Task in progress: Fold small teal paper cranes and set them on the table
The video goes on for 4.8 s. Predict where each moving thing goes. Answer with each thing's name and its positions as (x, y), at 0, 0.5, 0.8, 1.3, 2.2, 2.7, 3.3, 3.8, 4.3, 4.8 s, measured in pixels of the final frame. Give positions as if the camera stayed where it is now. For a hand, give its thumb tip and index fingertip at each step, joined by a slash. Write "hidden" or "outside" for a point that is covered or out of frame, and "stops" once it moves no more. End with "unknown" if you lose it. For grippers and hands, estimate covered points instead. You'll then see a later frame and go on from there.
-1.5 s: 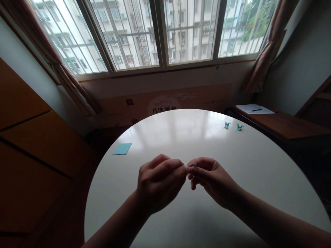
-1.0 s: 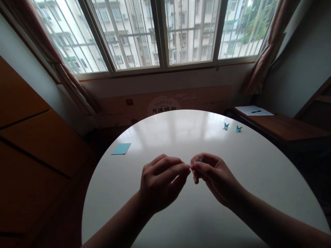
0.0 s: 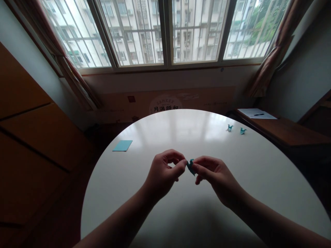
small teal paper crane: (191, 166) (192, 167) (195, 167) (195, 161) (190, 164) (191, 166) (192, 168) (190, 163) (187, 156) (184, 159)
left hand: (188, 163)/(187, 166) (191, 164)/(190, 166) (191, 164)/(191, 166) (201, 168)/(198, 168) (192, 167)/(190, 169) (192, 169)/(188, 173) (191, 171)/(188, 174) (190, 165)/(185, 170) (187, 160)/(185, 164) (185, 163)/(184, 166)
right hand: (191, 168)/(188, 166) (191, 167)/(190, 163) (197, 162)/(197, 162) (198, 166)/(198, 162) (191, 166)/(191, 167) (192, 166)/(193, 171) (193, 166)/(196, 172) (191, 162)/(191, 166) (189, 163)/(191, 160) (189, 167)/(191, 163)

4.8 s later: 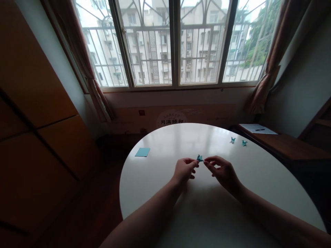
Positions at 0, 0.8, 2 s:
small teal paper crane: (200, 159) (205, 157) (239, 143)
right hand: (204, 163)/(205, 162) (210, 157)/(209, 158) (242, 141)/(242, 141)

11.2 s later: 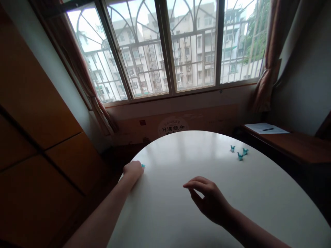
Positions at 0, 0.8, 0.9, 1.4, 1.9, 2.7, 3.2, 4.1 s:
teal paper sheet: (142, 167) (139, 167) (139, 167) (138, 167) (176, 154) (190, 170) (195, 177) (197, 186)
right hand: (191, 188)/(183, 189) (194, 186)/(185, 186) (195, 186)/(185, 187) (194, 188)/(186, 190) (199, 168)/(195, 164) (193, 178)/(192, 172) (194, 176)/(199, 156) (192, 176)/(192, 182)

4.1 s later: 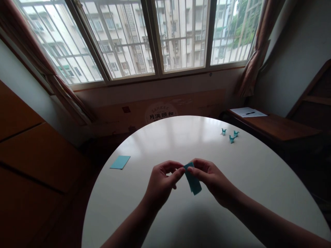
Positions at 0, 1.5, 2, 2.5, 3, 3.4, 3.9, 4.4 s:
teal paper sheet: (193, 178) (200, 182) stops
left hand: (186, 169)/(185, 170) (187, 178)/(189, 175) stops
right hand: (187, 168)/(186, 174) (188, 176)/(189, 180) (188, 180)/(191, 182) stops

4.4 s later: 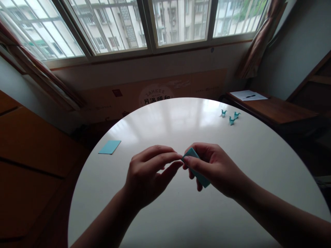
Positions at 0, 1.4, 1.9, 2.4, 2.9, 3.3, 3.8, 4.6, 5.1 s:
teal paper sheet: (196, 168) (189, 165) (189, 165) (186, 162) (188, 162) (184, 170) (164, 146) (181, 157) (185, 166)
left hand: (180, 162)/(183, 160) (180, 161)/(179, 164) (179, 161)/(178, 163) (177, 158)/(176, 160) (176, 153)/(176, 157) (180, 156)/(178, 160) (157, 136)/(155, 140) (175, 149)/(176, 154) (185, 160)/(183, 164)
right hand: (180, 164)/(184, 167) (183, 156)/(183, 157) (183, 152)/(181, 154) (181, 153)/(179, 155) (181, 153)/(181, 158) (175, 165)/(177, 169) (180, 153)/(181, 157) (182, 156)/(180, 154) (182, 154)/(179, 159)

